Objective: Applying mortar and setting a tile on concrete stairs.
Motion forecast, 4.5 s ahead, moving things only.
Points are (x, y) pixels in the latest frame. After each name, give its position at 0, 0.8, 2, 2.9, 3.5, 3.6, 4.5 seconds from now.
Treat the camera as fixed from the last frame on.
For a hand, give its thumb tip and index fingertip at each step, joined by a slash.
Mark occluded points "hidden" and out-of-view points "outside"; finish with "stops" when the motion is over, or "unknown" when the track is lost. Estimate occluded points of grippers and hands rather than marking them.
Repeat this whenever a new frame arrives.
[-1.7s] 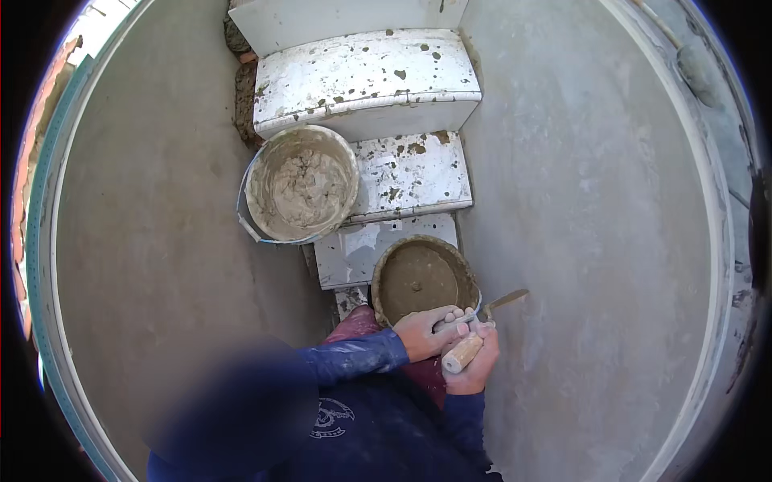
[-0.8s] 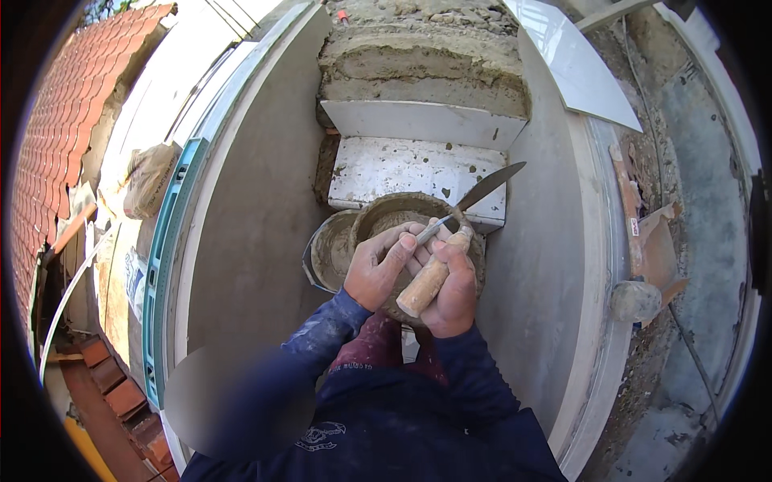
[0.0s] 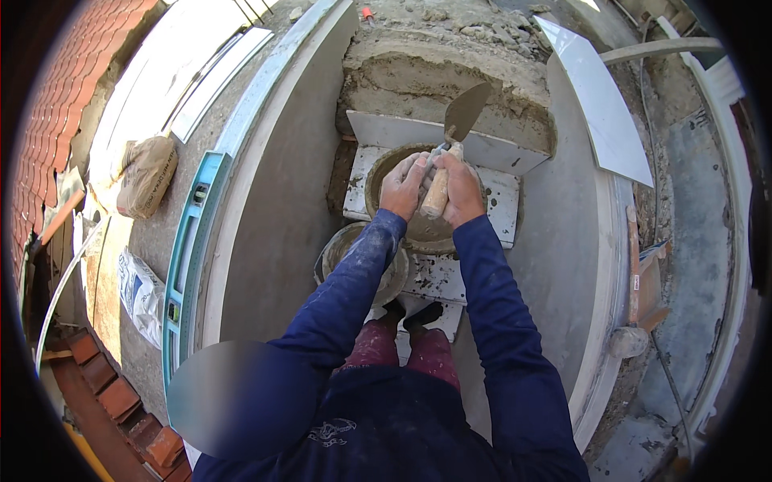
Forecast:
wooden-handled steel trowel: (451, 142) (535, 247) (515, 120) (473, 175) (440, 206) (437, 209) (543, 112)
left hand: (421, 162)/(428, 158) (400, 214)/(410, 224) (409, 117)/(405, 111) (295, 59)/(267, 53) (299, 57)/(274, 52) (299, 59)/(274, 53) (307, 55)/(282, 49)
right hand: (440, 158)/(435, 155) (505, 280)/(513, 270) (499, 165)/(503, 156) (491, 200)/(495, 195) (440, 222)/(445, 230) (438, 224)/(442, 232) (529, 139)/(541, 134)

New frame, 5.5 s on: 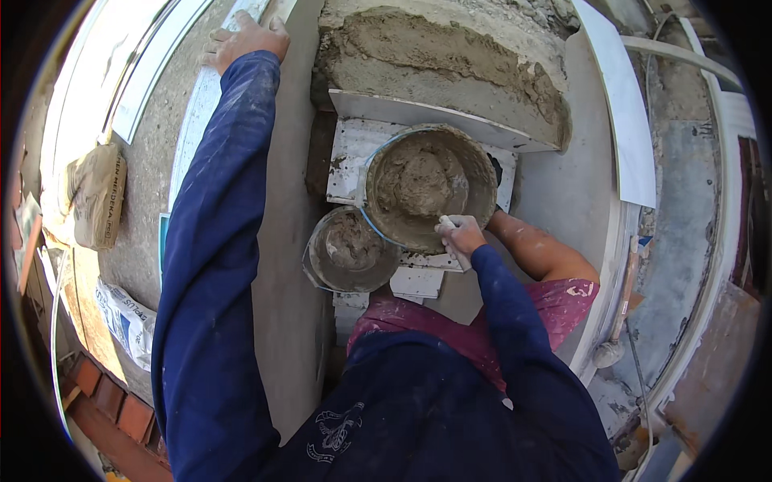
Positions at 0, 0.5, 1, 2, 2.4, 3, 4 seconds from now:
wooden-handled steel trowel: (438, 210) (463, 207) (552, 115) (507, 91) (477, 169) (443, 202) (433, 48)
right hand: (438, 229)/(440, 234) (467, 244)/(465, 247) (539, 139)/(538, 142) (517, 101)/(512, 114) (503, 205)/(509, 203) (448, 221)/(449, 226) (422, 93)/(433, 84)

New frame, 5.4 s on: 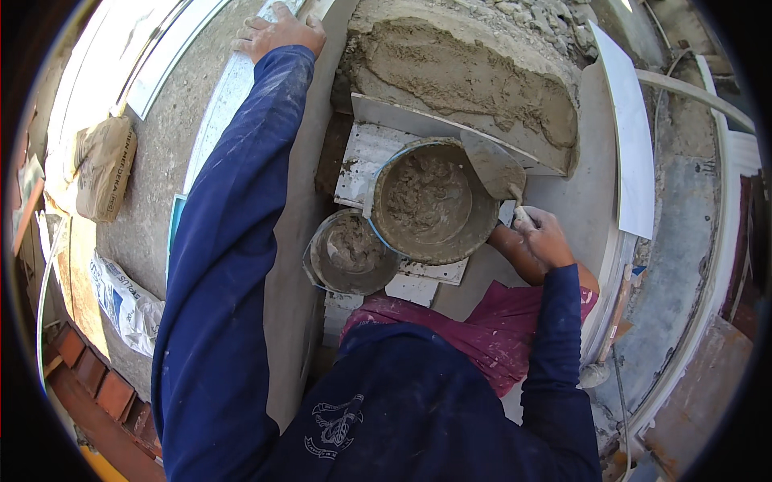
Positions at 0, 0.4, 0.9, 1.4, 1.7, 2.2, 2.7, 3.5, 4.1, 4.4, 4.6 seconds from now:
wooden-handled steel trowel: (505, 181) (447, 218) (449, 222) (491, 153) (507, 81) (428, 88) (489, 112) (563, 138) (521, 104) (514, 85) (484, 162)
right hand: (520, 214)/(520, 211) (444, 235)/(450, 240) (450, 246)/(450, 247) (500, 181)/(503, 171) (498, 123)/(511, 108) (425, 124)/(438, 110) (480, 129)/(478, 134) (552, 143)/(549, 149) (518, 124)/(515, 131) (508, 110)/(507, 116) (521, 184)/(520, 182)

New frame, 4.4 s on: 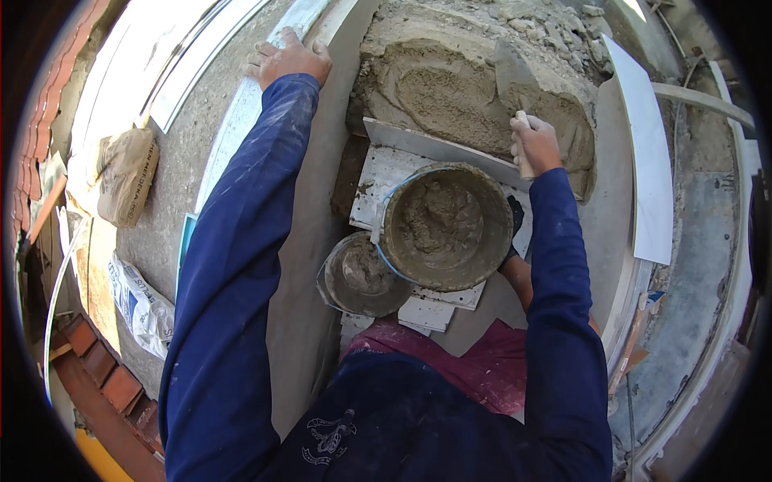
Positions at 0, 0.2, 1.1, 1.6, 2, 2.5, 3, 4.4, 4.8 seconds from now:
wooden-handled steel trowel: (519, 102) (489, 185) (456, 239) (472, 169) (436, 112) (471, 128) (487, 132) (504, 100) (559, 127)
right hand: (513, 130)/(513, 136) (528, 207)/(527, 204) (468, 261)/(472, 267) (492, 199)/(494, 203) (464, 135)/(470, 123) (463, 153)/(468, 165) (482, 147)/(481, 158) (484, 130)/(490, 128) (559, 134)/(553, 138)

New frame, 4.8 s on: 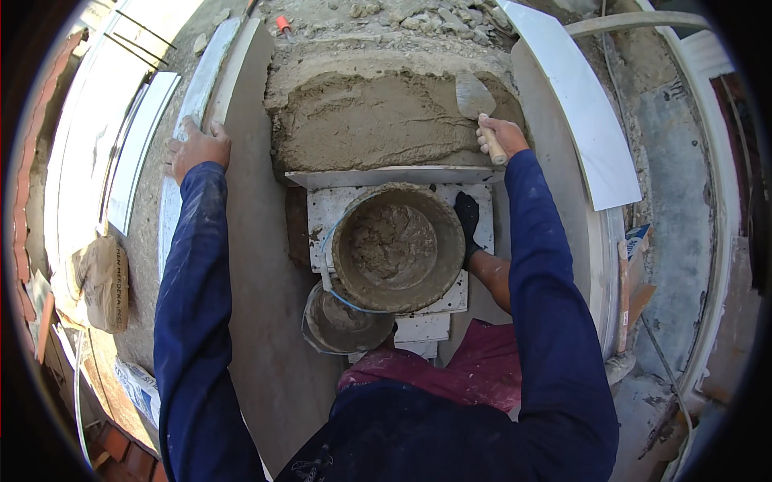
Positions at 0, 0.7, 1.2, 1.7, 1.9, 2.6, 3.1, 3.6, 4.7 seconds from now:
wooden-handled steel trowel: (480, 111) (466, 99) (468, 98) (490, 105) (501, 107) (415, 241) (423, 270) (419, 268) (419, 112)
bucket of dark mortar with blue handle: (397, 248) (397, 248) (397, 248) (397, 248) (397, 248) (391, 248) (428, 251) (398, 248) (393, 250)
left hand: (216, 124)/(187, 118) (214, 124)/(185, 119) (216, 124)/(188, 118) (214, 124)/(186, 118) (219, 121)/(191, 115) (337, 227)/(326, 232) (375, 244)/(370, 242) (341, 246)/(337, 246) (339, 250)/(335, 248)
right hand: (482, 118)/(478, 124) (466, 114)/(468, 124) (466, 128)/(471, 131) (497, 133)/(504, 128) (498, 136)/(503, 137) (445, 253)/(449, 251) (425, 286)/(429, 287) (439, 288)/(438, 283) (412, 145)/(420, 136)

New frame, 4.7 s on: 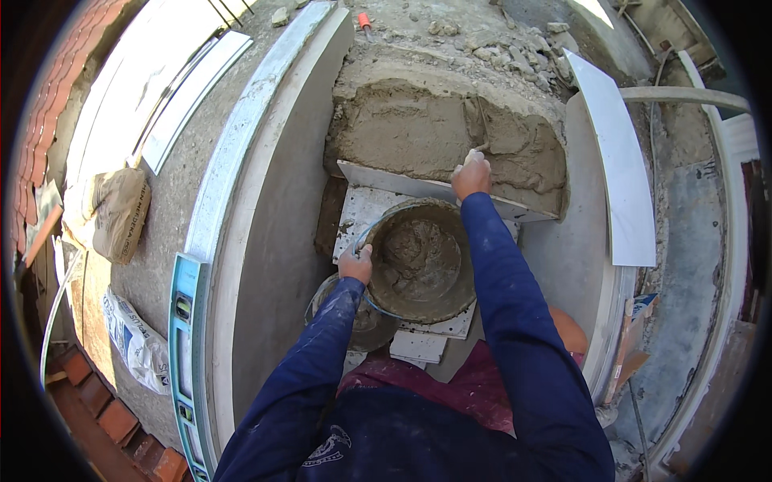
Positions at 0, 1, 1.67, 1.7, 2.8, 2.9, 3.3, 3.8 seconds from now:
wooden-handled steel trowel: (476, 137) (503, 147) (471, 253) (469, 253) (437, 293) (441, 288) (548, 207) (558, 176)
right hand: (463, 166)/(472, 159) (500, 154)/(497, 159) (501, 275)/(503, 271) (494, 277)/(497, 274) (444, 314)/(447, 319) (451, 311)/(452, 316) (544, 229)/(539, 230) (535, 193)/(542, 189)

